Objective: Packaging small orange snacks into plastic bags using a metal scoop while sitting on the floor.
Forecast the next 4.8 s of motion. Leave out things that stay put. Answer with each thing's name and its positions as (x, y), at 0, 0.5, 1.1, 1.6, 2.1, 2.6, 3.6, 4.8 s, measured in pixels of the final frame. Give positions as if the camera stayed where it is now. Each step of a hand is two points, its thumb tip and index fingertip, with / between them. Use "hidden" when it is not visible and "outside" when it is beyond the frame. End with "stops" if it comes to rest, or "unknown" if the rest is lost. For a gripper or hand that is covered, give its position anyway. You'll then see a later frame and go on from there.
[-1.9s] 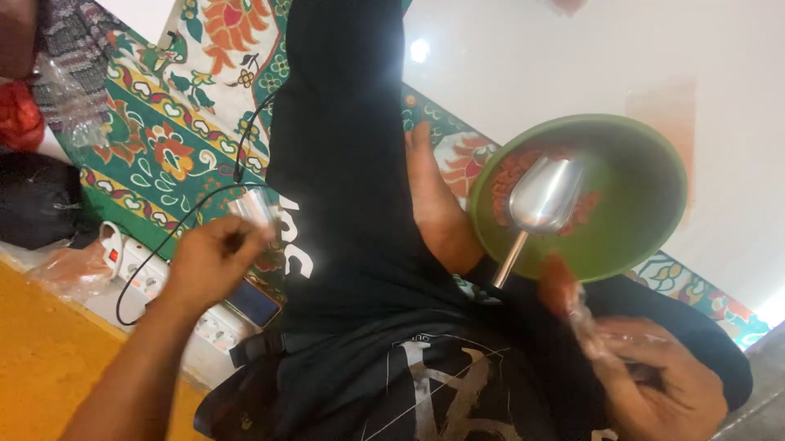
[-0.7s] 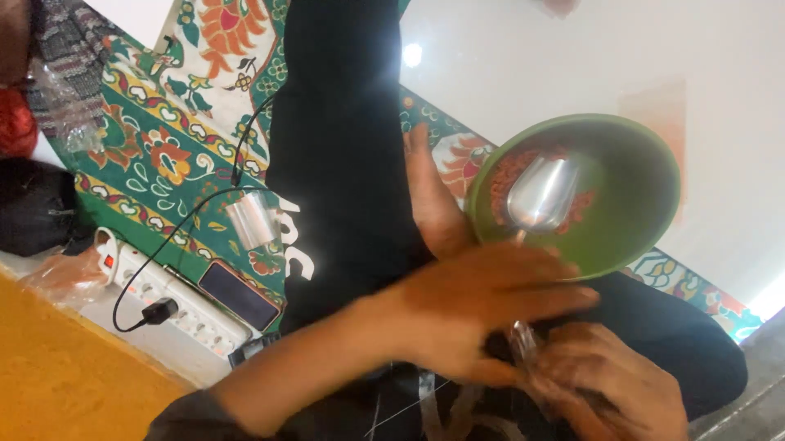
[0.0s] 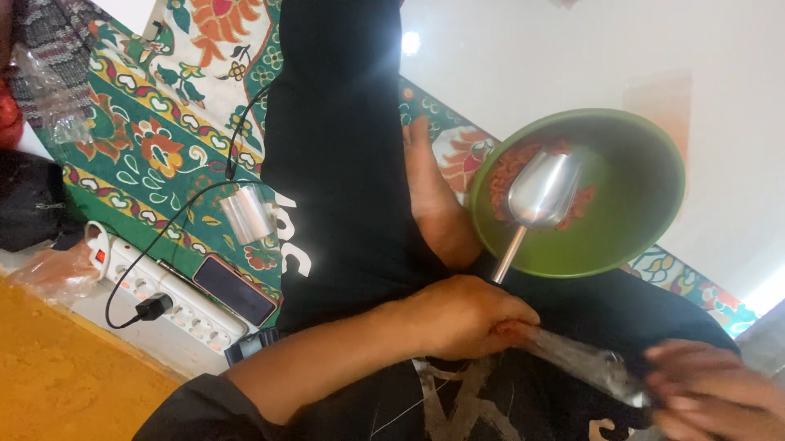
clear plastic bag of orange snacks: (558, 350) (546, 325) (524, 333) (470, 240) (517, 209) (520, 235) (492, 238) (514, 257)
metal scoop: (541, 196) (541, 196) (541, 196) (537, 205) (638, 229) (583, 254) (610, 261) (739, 314)
left hand: (519, 341)/(531, 327) (504, 325)/(526, 315) (489, 322)/(510, 311) (486, 256)/(489, 226) (510, 237)/(511, 211) (510, 254)/(504, 238) (470, 239)/(480, 209) (488, 252)/(507, 236)
right hand: (655, 415)/(681, 398) (662, 429)/(693, 401) (577, 411)/(593, 378) (510, 258)/(530, 251) (712, 280)/(699, 257) (625, 290)/(635, 283) (651, 309)/(662, 292) outside

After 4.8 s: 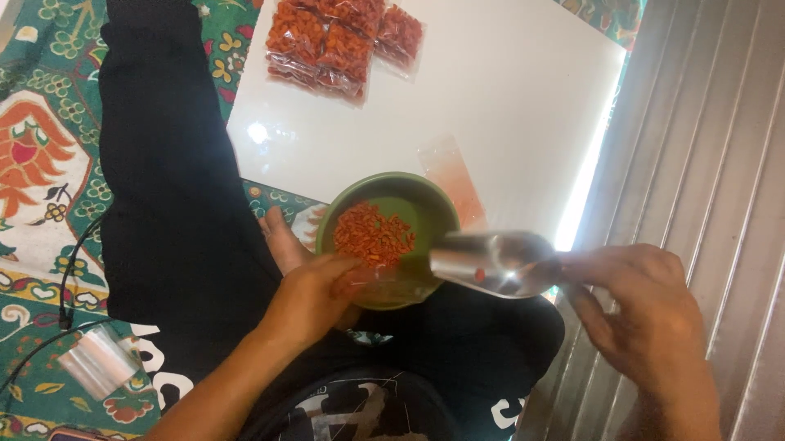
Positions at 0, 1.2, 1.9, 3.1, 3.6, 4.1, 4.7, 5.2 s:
clear plastic bag of orange snacks: (374, 282) (375, 248) (366, 256) (326, 229) (364, 238) (361, 242) (347, 234) (309, 218)
metal scoop: (497, 263) (402, 252) (465, 253) (420, 231) (393, 237) (445, 245) (450, 242) (459, 239)
left hand: (353, 286)/(364, 267) (380, 256)/(386, 246) (356, 259)/(356, 233) (351, 252)/(325, 247) (365, 257)/(368, 240) (354, 263)/(347, 245) (358, 263)/(345, 240) (353, 248)/(349, 231)
right hand: (568, 287)/(568, 267) (444, 271)/(443, 263) (502, 277)/(506, 266) (461, 256)/(456, 239) (429, 258)/(425, 240) (479, 273)/(478, 251) (479, 274)/(484, 254) (488, 272)/(492, 252)

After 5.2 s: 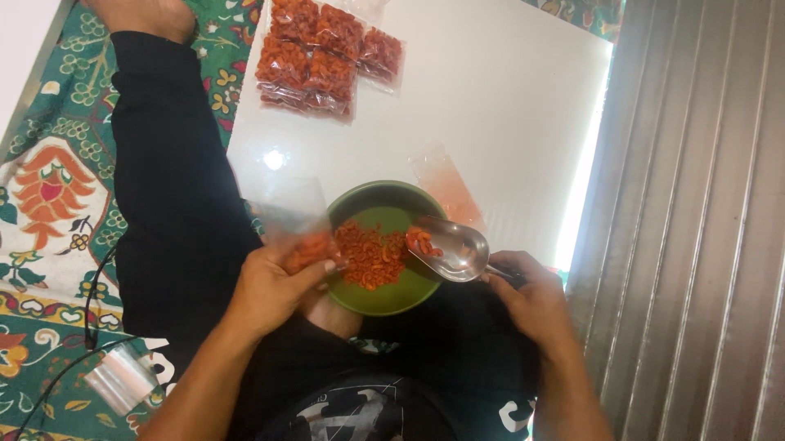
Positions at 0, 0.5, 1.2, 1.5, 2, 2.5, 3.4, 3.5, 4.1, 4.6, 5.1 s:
clear plastic bag of orange snacks: (304, 239) (335, 255) (369, 288) (370, 292) (369, 282) (374, 271) (470, 171) (481, 167) (498, 159) (524, 158) (535, 146)
metal scoop: (453, 250) (456, 253) (489, 255) (456, 269) (473, 265) (400, 258) (378, 284) stops
left hand: (348, 265)/(344, 249) (324, 249)/(352, 247) (355, 314)/(365, 298) (353, 315)/(369, 304) (356, 310)/(368, 295) (380, 293)/(398, 262) (471, 164)/(469, 154) (487, 173)/(482, 156) (502, 169)/(487, 156) (455, 124)/(442, 110) (382, 63)/(368, 29)
right hand: (489, 282)/(492, 261) (487, 286)/(491, 264) (540, 278)/(537, 258) (532, 284)/(512, 264) (537, 286)/(534, 266) (439, 275)/(440, 265) (470, 204)/(480, 175) (470, 204)/(480, 175) (491, 183)/(501, 162) (514, 171)/(516, 157) (525, 156)/(528, 145)

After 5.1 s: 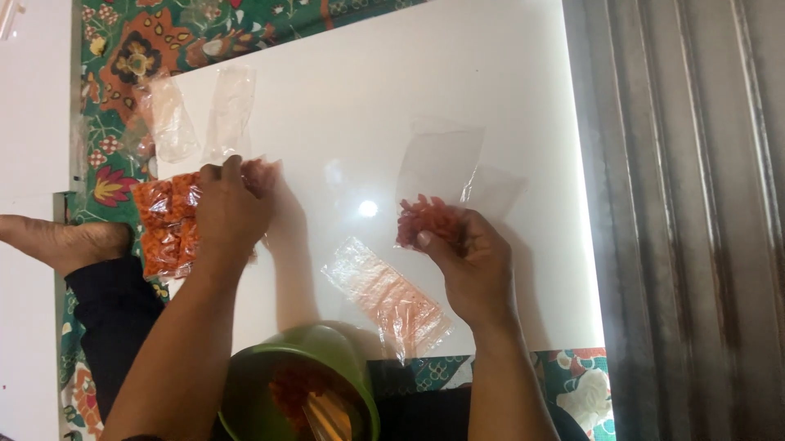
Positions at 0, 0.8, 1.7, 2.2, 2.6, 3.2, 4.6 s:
clear plastic bag of orange snacks: (432, 211) (423, 209) (391, 232) (387, 240) (324, 229) (244, 282) (327, 293)
left hand: (267, 185)/(241, 163) (259, 195)/(241, 167) (375, 277)/(381, 235) (379, 277)/(385, 249) (322, 256)/(320, 229) (244, 305)/(245, 286) (302, 315)/(320, 293)
right hand: (417, 236)/(421, 214) (413, 237)/(414, 214) (390, 265)/(398, 240) (382, 270)/(386, 247) (384, 269)/(392, 238) (383, 291)/(386, 266) (372, 262)/(368, 253)

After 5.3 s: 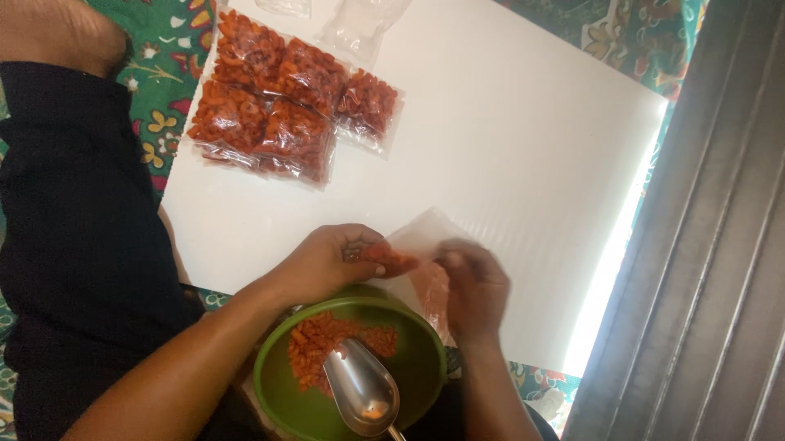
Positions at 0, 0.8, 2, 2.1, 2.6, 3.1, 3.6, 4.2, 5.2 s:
left hand: (375, 272)/(386, 250) (390, 275)/(396, 248) (381, 245)/(382, 232) (383, 247)/(383, 232) (377, 245)/(377, 214) (368, 244)/(372, 218) (364, 245)/(369, 222) (372, 266)/(377, 222) (381, 257)/(385, 235)
right hand: (448, 255)/(454, 248) (414, 252)/(415, 240) (417, 250)/(417, 247) (415, 250)/(415, 247) (423, 242)/(425, 231) (439, 249)/(472, 213) (390, 274)/(402, 240) (390, 266)/(396, 248) (380, 272)/(386, 263)

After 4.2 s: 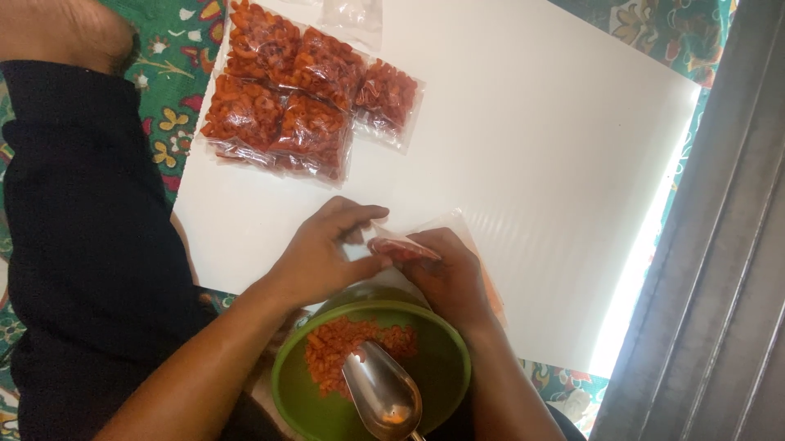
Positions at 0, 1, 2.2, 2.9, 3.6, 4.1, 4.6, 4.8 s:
clear plastic bag of orange snacks: (402, 247) (404, 243) (429, 208) (402, 81) (384, 80) (377, 95) stops
left hand: (381, 262)/(385, 216) (390, 253)/(392, 229) (370, 212)/(379, 236) (383, 222)/(384, 234) stops
right hand: (397, 261)/(402, 242) (388, 268)/(394, 259) (447, 226)/(447, 219) (425, 81)/(425, 87) (395, 72)/(401, 43) (384, 87)/(384, 55) (378, 128)/(387, 31) (382, 129)/(383, 39)

